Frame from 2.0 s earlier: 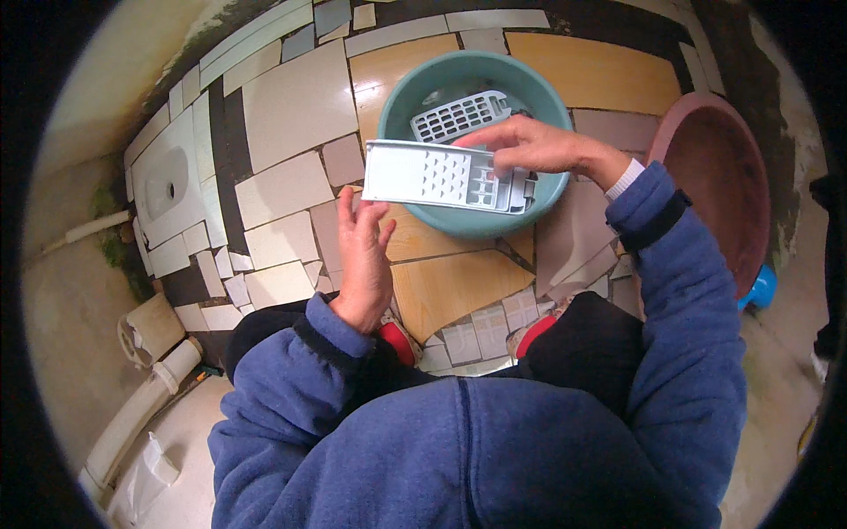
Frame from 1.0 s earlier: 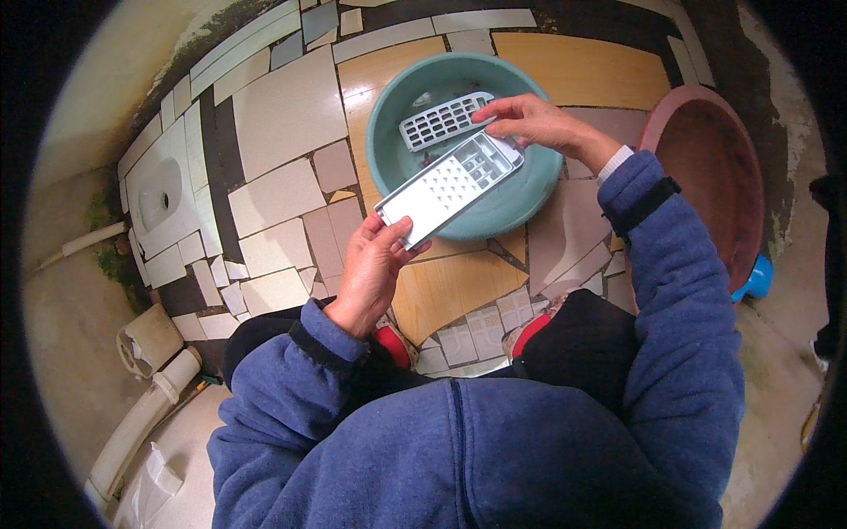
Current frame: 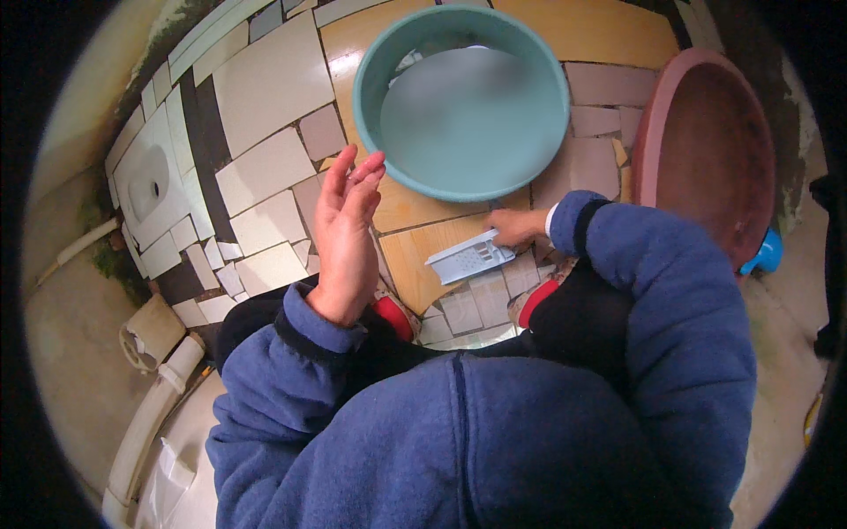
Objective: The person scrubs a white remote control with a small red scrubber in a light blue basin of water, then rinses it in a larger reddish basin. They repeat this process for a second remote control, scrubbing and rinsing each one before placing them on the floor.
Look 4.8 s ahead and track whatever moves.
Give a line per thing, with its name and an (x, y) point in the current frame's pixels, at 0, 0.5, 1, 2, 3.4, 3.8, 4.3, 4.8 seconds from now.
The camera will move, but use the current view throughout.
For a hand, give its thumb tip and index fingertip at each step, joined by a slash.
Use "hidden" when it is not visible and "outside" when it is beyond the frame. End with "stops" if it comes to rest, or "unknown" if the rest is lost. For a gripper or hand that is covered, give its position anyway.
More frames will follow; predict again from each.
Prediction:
white hinged lint filter cartridge with grid: (441, 75) (441, 75) (436, 75) (459, 83) (467, 121) (465, 120) (448, 110) (436, 107)
left hand: (369, 172)/(355, 150) (373, 171)/(359, 150) (380, 163)/(369, 144) (416, 151)/(413, 136) (440, 142)/(444, 136) (433, 122)/(456, 131) (402, 113)/(451, 110) (385, 119)/(443, 118)
right hand: (496, 244)/(491, 240) (462, 219)/(468, 217) (467, 80)/(434, 57) (487, 120)/(483, 80) (457, 114)/(449, 116) (443, 122)/(447, 121) (445, 112)/(426, 112) (451, 146)/(441, 135)

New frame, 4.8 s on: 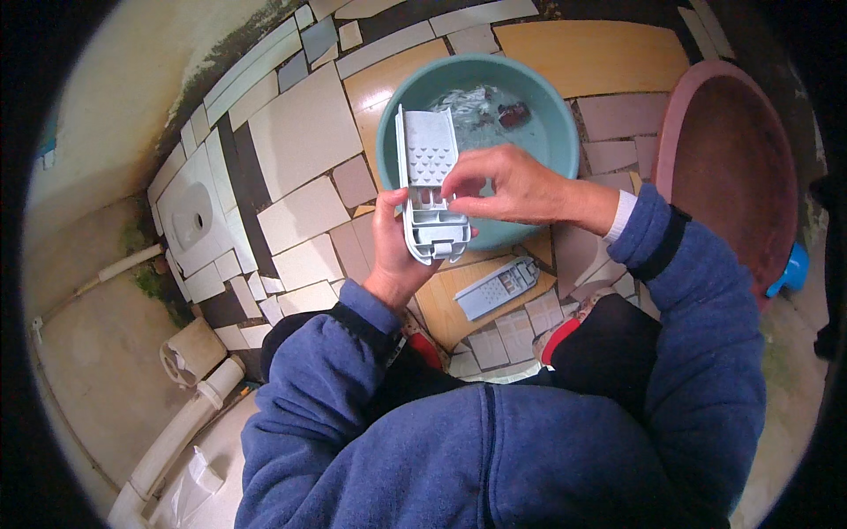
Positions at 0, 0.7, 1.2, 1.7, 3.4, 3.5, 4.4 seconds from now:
left hand: (399, 184)/(453, 178) (386, 176)/(447, 171) (395, 178)/(458, 177) (398, 181)/(460, 179) (394, 185)/(437, 187) (399, 184)/(442, 187) (389, 182)/(444, 184)
right hand: (458, 208)/(450, 197) (447, 218)/(454, 210) (450, 204)/(444, 177) (431, 229)/(418, 152) (417, 222)/(412, 190) (412, 223)/(414, 177) (447, 205)/(433, 175)

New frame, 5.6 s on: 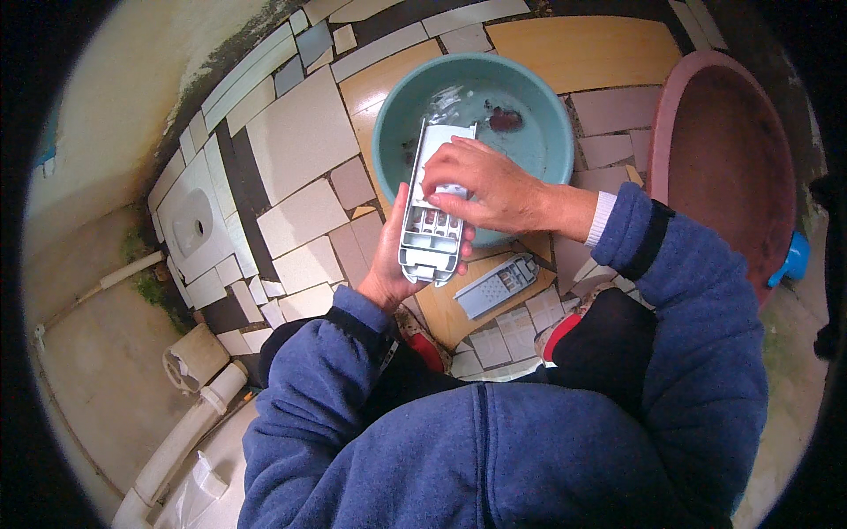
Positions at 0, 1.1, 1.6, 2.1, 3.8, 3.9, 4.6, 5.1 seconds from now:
white hinged lint filter cartridge with grid: (438, 201) (401, 184) (405, 189) (408, 183) (429, 198) (431, 199) (474, 179) (459, 181)
dark red clump of lint: hidden hidden hidden hidden hidden hidden (482, 137) (459, 141)
left hand: (402, 184)/(462, 198) (366, 187)/(427, 177) (367, 185)/(431, 177) (367, 185)/(438, 177) (389, 188)/(450, 192) (391, 189)/(453, 194) (428, 206)/(485, 225) (418, 210)/(475, 225)
right hand: (439, 198)/(434, 189) (453, 216)/(453, 201) (460, 186)/(458, 177) (515, 179)/(514, 175) (459, 199)/(454, 199) (462, 194)/(457, 197) (514, 75)/(503, 85) (481, 123)/(473, 104)

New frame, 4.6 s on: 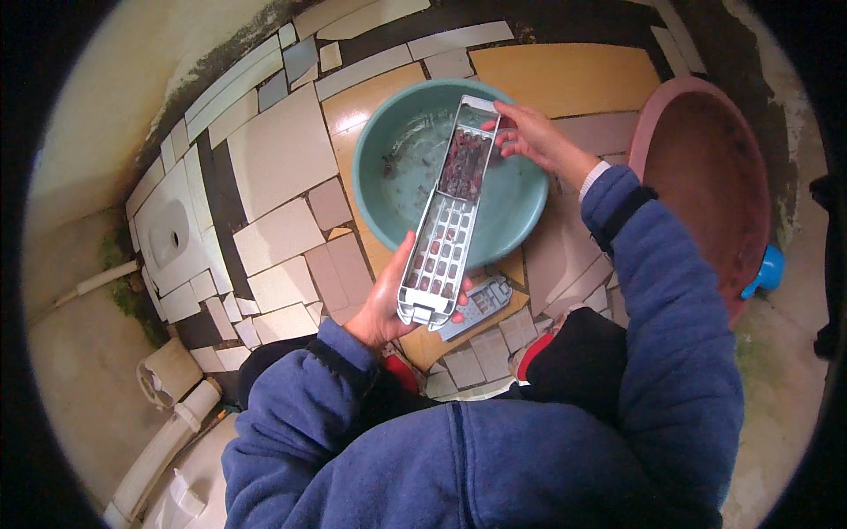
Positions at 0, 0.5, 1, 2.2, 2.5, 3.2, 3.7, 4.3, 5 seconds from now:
white hinged lint filter cartridge with grid: (453, 205) (438, 207) (434, 206) (421, 203) (412, 203) (406, 207) (394, 208) (402, 208) (417, 217)
dark red clump of lint: (463, 165) (441, 169) (436, 171) (428, 176) (439, 155) (480, 156) stops
left hand: (408, 232)/(463, 251) (398, 236)/(453, 251) (394, 238)/(450, 255) (386, 234)/(439, 244) (380, 234)/(436, 242) (372, 237)/(428, 240) (368, 238)/(420, 236) (374, 239)/(428, 238) (394, 246)/(429, 249)
right hand: (496, 103)/(484, 112) (461, 150)/(455, 131) (449, 169)/(442, 144) (440, 181)/(440, 163) (452, 159)/(455, 143) (488, 162)/(484, 148) (515, 161)/(508, 157) (449, 184)/(455, 205) (425, 222)/(419, 239)

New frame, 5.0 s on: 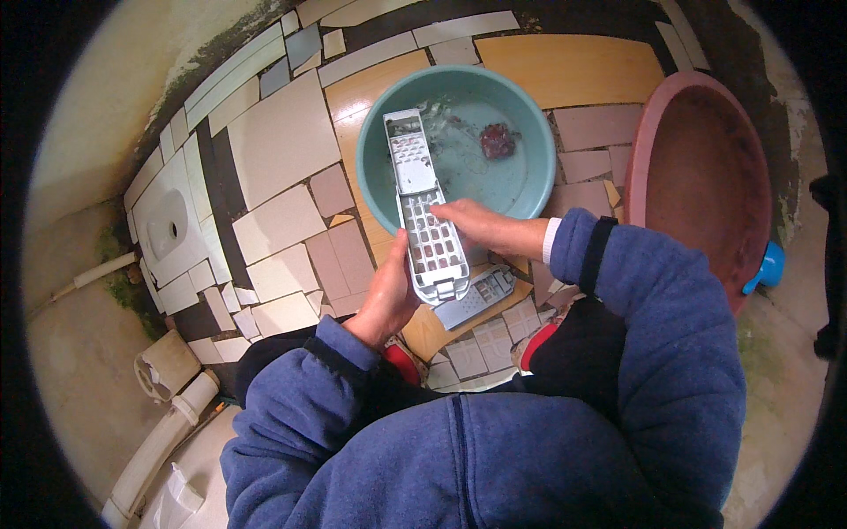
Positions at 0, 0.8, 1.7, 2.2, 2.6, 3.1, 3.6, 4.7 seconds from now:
white hinged lint filter cartridge with grid: (422, 201) (459, 179) (463, 174) (461, 186) (464, 177) (468, 182) (463, 179) (440, 206)
left hand: (399, 230)/(434, 234) (451, 257)/(465, 281) (454, 256)/(470, 272) stops
right hand: (431, 206)/(424, 224) (473, 189)/(467, 179) (492, 176)/(473, 161) (489, 181)/(471, 169) (491, 182)/(478, 180) (494, 181)/(493, 181) (498, 184)/(480, 183) (472, 196)/(447, 183)

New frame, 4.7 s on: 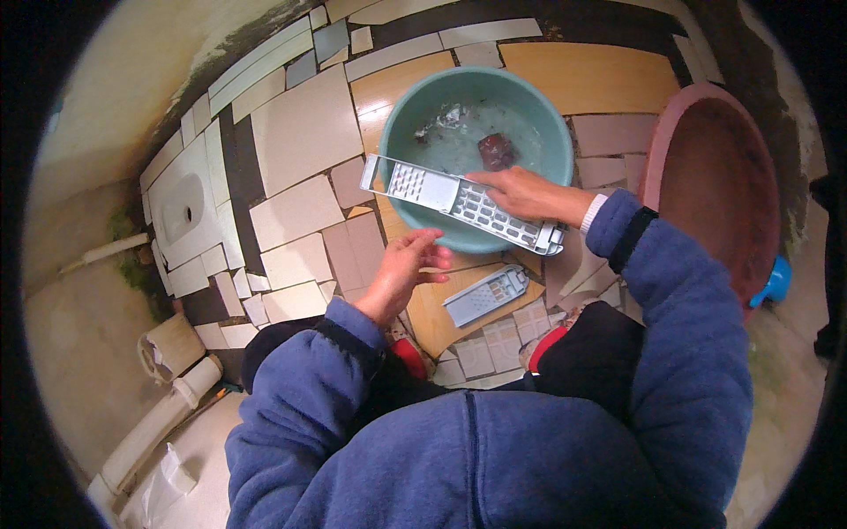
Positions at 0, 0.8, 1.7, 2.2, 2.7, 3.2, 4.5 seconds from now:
white hinged lint filter cartridge with grid: (459, 200) (463, 202) (447, 196) (484, 197) (489, 180) stops
left hand: (432, 231)/(442, 236) (381, 202)/(378, 200) (453, 246)/(458, 250) (481, 268)/(481, 269) stops
right hand: (491, 192)/(467, 178) (492, 178)/(482, 170) (458, 205)/(455, 216) (503, 206)/(512, 215) (506, 189)/(517, 196) (510, 188)/(523, 192) (513, 178)/(520, 178)

